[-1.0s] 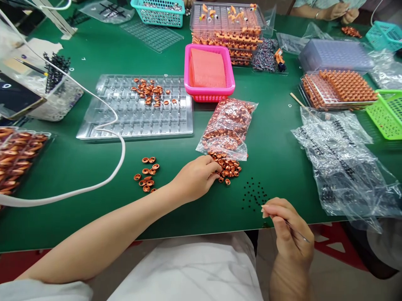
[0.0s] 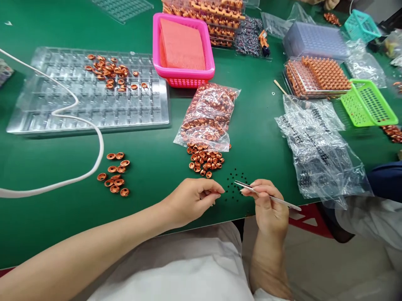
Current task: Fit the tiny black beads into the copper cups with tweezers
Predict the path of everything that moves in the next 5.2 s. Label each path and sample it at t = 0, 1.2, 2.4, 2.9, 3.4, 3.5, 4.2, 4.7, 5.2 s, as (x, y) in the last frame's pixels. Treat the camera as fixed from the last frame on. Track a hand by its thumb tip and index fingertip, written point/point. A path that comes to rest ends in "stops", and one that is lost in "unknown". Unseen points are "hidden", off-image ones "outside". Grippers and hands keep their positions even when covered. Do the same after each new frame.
metal tweezers: (268, 196) (259, 193) (258, 209) (250, 210) (249, 208) (249, 208) (246, 216) (248, 216) (250, 215)
left hand: (217, 194)/(222, 196) (214, 192)/(223, 190) (217, 198)/(212, 192) (216, 196)/(213, 193) (212, 195)/(221, 190) stops
right hand: (264, 194)/(256, 191) (245, 188)/(246, 185) (238, 201)/(241, 198) (229, 204)/(229, 199) (230, 202)/(229, 198) (230, 202)/(229, 198) (229, 207)/(226, 203) (230, 208)/(228, 203) (233, 207)/(232, 202)

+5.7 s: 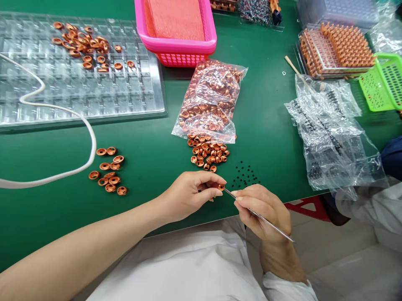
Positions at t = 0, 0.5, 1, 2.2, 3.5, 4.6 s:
metal tweezers: (258, 215) (257, 216) (261, 217) (242, 219) hidden (283, 211)
copper cup: (220, 187) (220, 189) (221, 188) (225, 198) (225, 201) (226, 196)
left hand: (224, 191)/(225, 187) (220, 191)/(224, 190) (224, 191)/(227, 188) (227, 200)/(231, 199) (225, 202)/(231, 205) (227, 200)/(230, 197)
right hand: (238, 205)/(236, 203) (237, 206)/(232, 205) (240, 207)/(237, 205) (236, 210)/(225, 204) unknown

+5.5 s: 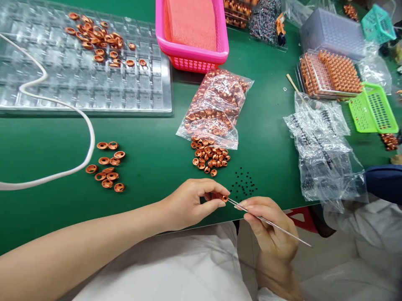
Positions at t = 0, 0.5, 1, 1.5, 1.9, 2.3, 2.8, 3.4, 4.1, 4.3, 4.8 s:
metal tweezers: (269, 222) (269, 222) (268, 223) (268, 223) (271, 222) (269, 221) (267, 221) (266, 223) (266, 222) (266, 223) (256, 225)

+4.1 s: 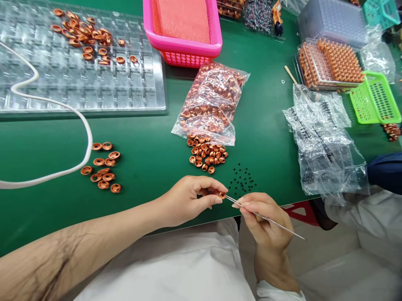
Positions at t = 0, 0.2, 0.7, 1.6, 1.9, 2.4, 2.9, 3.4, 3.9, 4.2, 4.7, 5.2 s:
metal tweezers: (264, 217) (265, 219) (255, 221) (238, 225) (237, 229) (236, 230) (236, 226) (240, 225) (280, 212) (282, 206) (268, 218) (266, 214)
copper cup: (222, 195) (222, 195) (223, 196) (223, 203) (223, 205) (223, 207) (223, 205) (224, 204) (224, 199) (224, 198) stops
left hand: (223, 199)/(227, 196) (223, 199)/(227, 196) (224, 199)/(228, 196) (222, 205)/(230, 205) (223, 208)/(229, 209) (222, 209)/(229, 213) (224, 208)/(230, 210) (225, 208)/(229, 206) (226, 204)/(227, 200) (226, 204)/(227, 199) (223, 199)/(227, 196) (224, 199)/(228, 196)

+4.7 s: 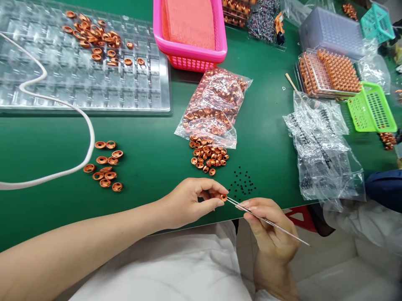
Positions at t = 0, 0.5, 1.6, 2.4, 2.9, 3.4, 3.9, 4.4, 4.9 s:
metal tweezers: (268, 222) (266, 217) (266, 221) (266, 219) (264, 220) (259, 223) (262, 228) (265, 229) (262, 227)
right hand: (247, 214)/(251, 213) (246, 211)/(249, 211) (246, 213)/(247, 212) (244, 212)/(249, 211) (243, 213)/(244, 212) (238, 215)/(237, 213) (240, 217)/(241, 214) stops

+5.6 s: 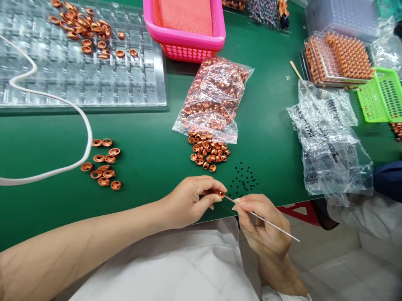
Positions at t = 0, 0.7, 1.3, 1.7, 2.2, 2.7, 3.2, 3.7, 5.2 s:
metal tweezers: (261, 218) (282, 211) (275, 208) (277, 209) (279, 196) (277, 183) (273, 181) (275, 183) (257, 208)
copper cup: (222, 194) (216, 194) (124, 147) stops
copper cup: (212, 168) (212, 168) (212, 168) (212, 168) (218, 184) (222, 181) (222, 181) (221, 180) (220, 184)
left hand: (220, 196)/(226, 197) (217, 198)/(218, 198) (197, 173)/(201, 168) (212, 171)/(210, 168) (214, 184)/(220, 186) (218, 182)/(224, 184) (219, 182)/(224, 184) (220, 182)/(224, 183) (220, 185)/(224, 185)
right hand: (239, 209)/(239, 208) (262, 202)/(268, 204) (255, 201)/(259, 202) (257, 202)/(262, 203) (260, 190)/(264, 188) (261, 179)/(263, 176) (257, 178)/(257, 176) (257, 179)/(259, 178) (237, 199)/(238, 199)

